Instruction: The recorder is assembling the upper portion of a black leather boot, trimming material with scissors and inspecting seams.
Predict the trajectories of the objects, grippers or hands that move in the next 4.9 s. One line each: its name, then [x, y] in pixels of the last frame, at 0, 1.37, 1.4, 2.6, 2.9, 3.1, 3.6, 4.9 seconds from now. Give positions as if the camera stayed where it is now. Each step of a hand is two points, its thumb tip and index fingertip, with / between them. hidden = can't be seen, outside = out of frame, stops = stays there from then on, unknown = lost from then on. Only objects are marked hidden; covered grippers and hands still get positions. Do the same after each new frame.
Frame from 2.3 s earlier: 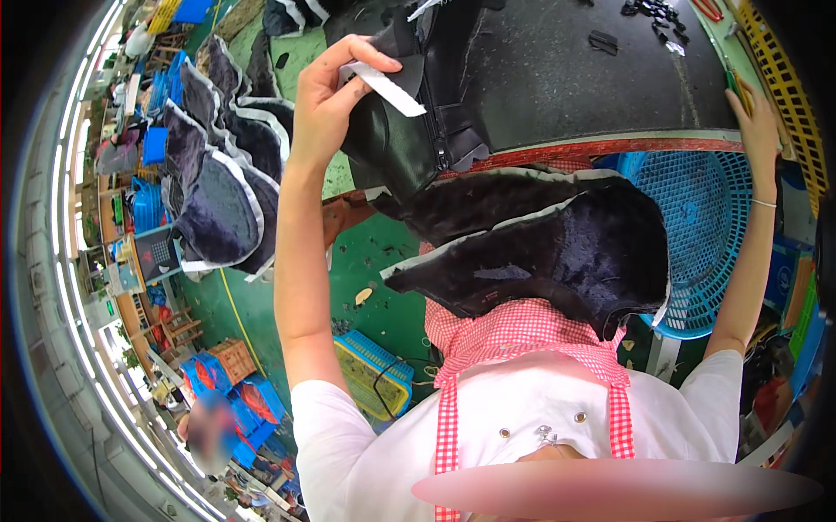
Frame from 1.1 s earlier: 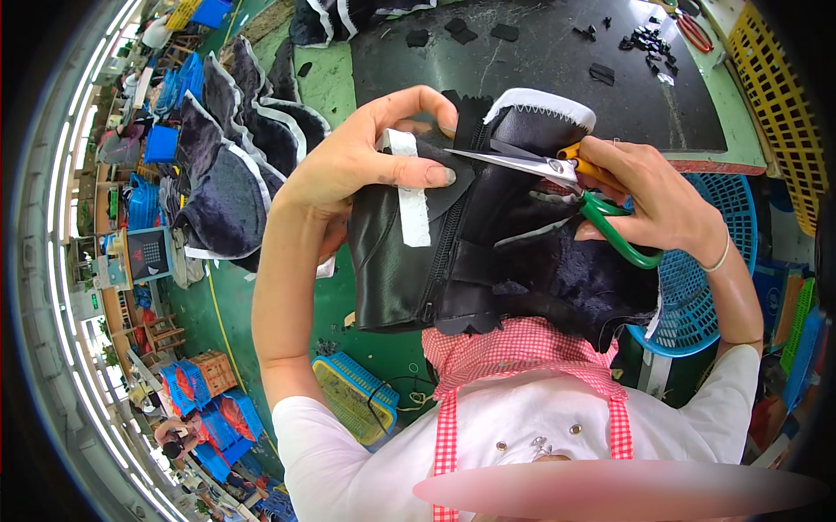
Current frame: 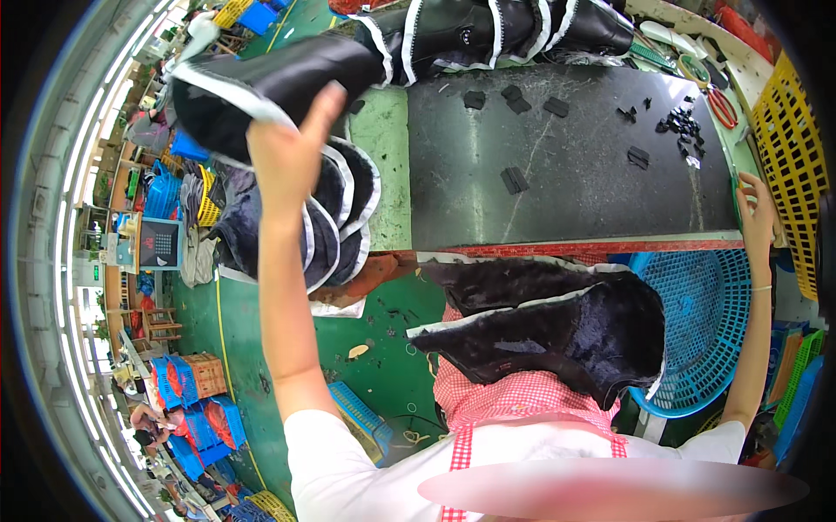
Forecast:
black leather boot upper: [272, 91] hidden hidden [382, 93] [382, 93] [382, 93] [382, 93] hidden
black leather boot upper: [555, 333] [524, 328] [523, 325] [588, 327] [578, 325] [596, 332] [567, 335] [594, 345]
left hand: [346, 96]/[325, 93] [461, 302]/[446, 298] [454, 307]/[446, 307] [520, 297]/[505, 298] [508, 314]/[496, 307] [475, 303]/[474, 294] [486, 335]/[487, 319] [557, 309]/[551, 309]
right hand: [741, 192]/[742, 176] [589, 290]/[593, 270] [588, 292]/[592, 271] [622, 116]/[621, 106] [622, 106]/[622, 98] [640, 207]/[636, 197] [596, 306]/[593, 296] [638, 387]/[641, 386]

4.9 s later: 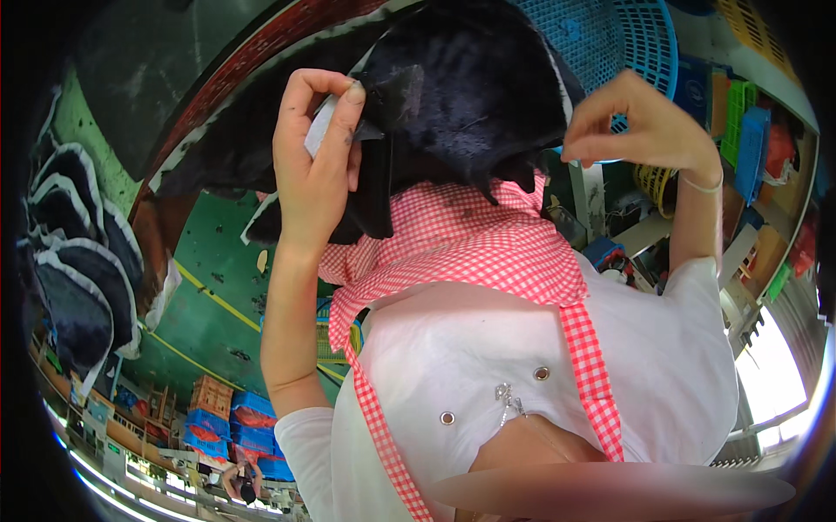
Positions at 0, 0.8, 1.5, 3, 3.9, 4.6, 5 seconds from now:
black leather boot upper: [444, 117] [449, 110] [376, 160] [370, 167] [370, 182] [359, 171] [179, 113]
left hand: [361, 90]/[354, 95] [365, 87]/[355, 93] [322, 117]/[328, 101] [339, 127]/[345, 110] [337, 112]/[347, 123] [318, 107]/[327, 85] unknown
right hand: [570, 152]/[572, 148] [554, 136]/[559, 124] [361, 114]/[365, 100] [376, 126]/[387, 102] [390, 151]/[349, 135] [420, 159]/[398, 157] [589, 122]/[639, 64]

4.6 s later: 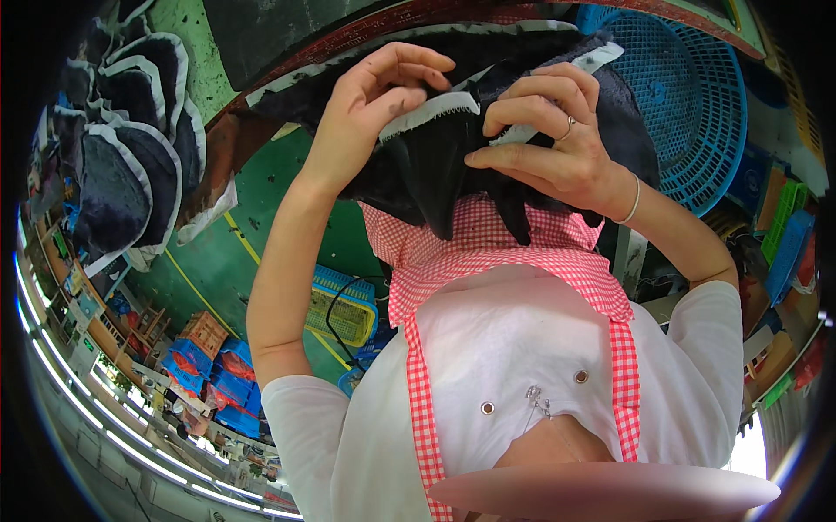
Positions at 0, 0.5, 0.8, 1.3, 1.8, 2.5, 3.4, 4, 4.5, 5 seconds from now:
black leather boot upper: [457, 157] [389, 21] outside outside outside outside outside outside outside outside
left hand: [440, 87]/[449, 71] outside outside [388, 19]/[387, 21] [342, 78]/[345, 31] [343, 73]/[372, 1] unknown
right hand: [512, 164]/[496, 156] [689, 161]/[730, 131] outside outside unknown

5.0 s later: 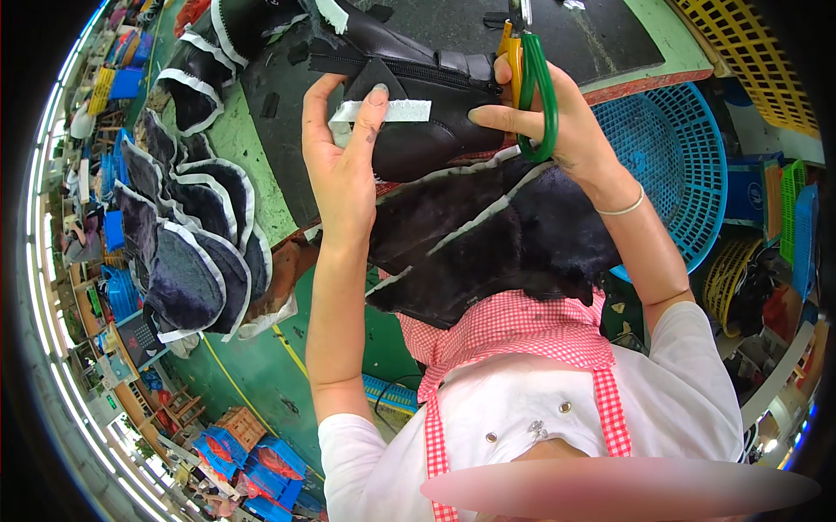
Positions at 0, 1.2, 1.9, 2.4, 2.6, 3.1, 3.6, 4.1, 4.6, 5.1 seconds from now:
black leather boot upper: [411, 98] [365, 198] [365, 208] [302, 116] [317, 108] [298, 110] [283, 116] [275, 123] [276, 128] [275, 137]
green and yellow handled scissors: [525, 55] [484, 109] [494, 102] [491, 4] stops
left hand: [381, 91]/[359, 79] [333, 186]/[329, 140] [329, 183]/[335, 106] [266, 121]/[257, 111] [254, 130]/[280, 105] [317, 138]/[321, 102] [343, 85]/[340, 76] [331, 102]/[319, 96] [325, 128]/[301, 107] [314, 128]/[294, 145]
right hand: [474, 120]/[498, 84] [509, 161]/[501, 88] [514, 150]/[510, 99] [517, 2]/outside [399, 117]/[415, 85] [356, 141]/[385, 106] [373, 80]/[379, 75] [356, 78]/[377, 75] [331, 158]/[345, 147] [350, 142]/[363, 133]

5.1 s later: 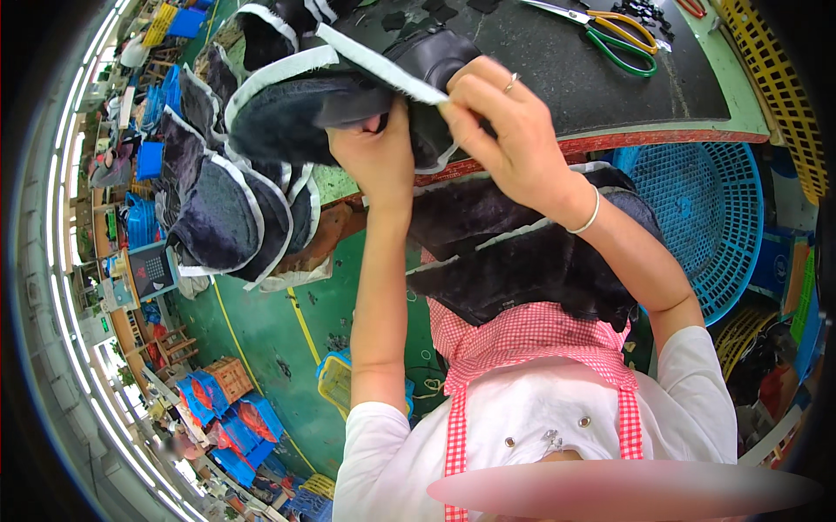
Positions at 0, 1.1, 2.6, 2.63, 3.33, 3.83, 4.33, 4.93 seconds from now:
black leather boot upper: [366, 91] [396, 76] [400, 83] [400, 84] [364, 101] [371, 98] [382, 90] [385, 93]
left hand: [401, 96]/[378, 106] [364, 104]/[408, 95] [430, 107]/[441, 103] [431, 108]/[442, 105] [380, 130]/[408, 112] [387, 125]/[407, 111] [412, 111]/[415, 100] [410, 113]/[424, 105]
right hand: [449, 116]/[464, 111] [422, 150]/[431, 144] [420, 168]/[429, 162] [419, 170]/[428, 164] [416, 170]/[429, 166] [416, 163]/[427, 158] [414, 171]/[427, 164] unknown

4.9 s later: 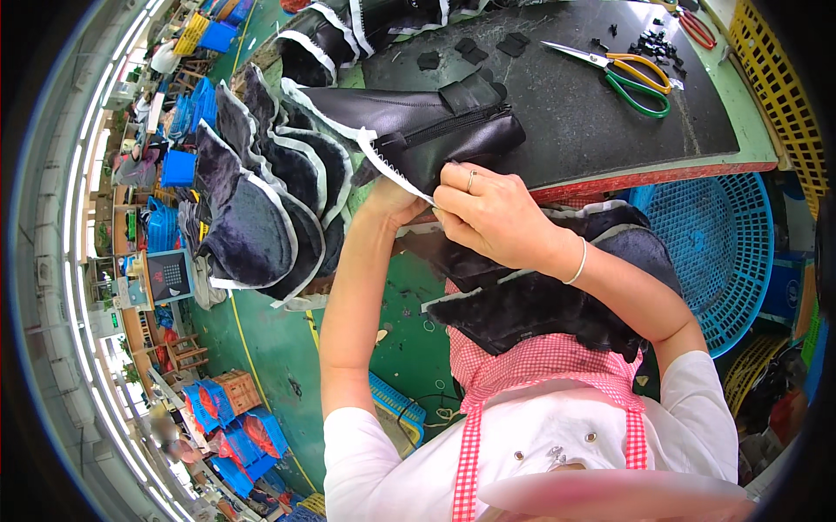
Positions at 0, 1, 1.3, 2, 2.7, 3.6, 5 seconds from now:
black leather boot upper: [418, 130] [377, 148] [412, 113] [409, 140] [378, 142] [285, 111] [285, 84]
left hand: [441, 151]/[453, 143] [361, 181]/[384, 169] [419, 149]/[411, 132] [365, 150]/[376, 127] [379, 186]/[364, 175] [258, 90]/[269, 95] [236, 225]/[255, 225]

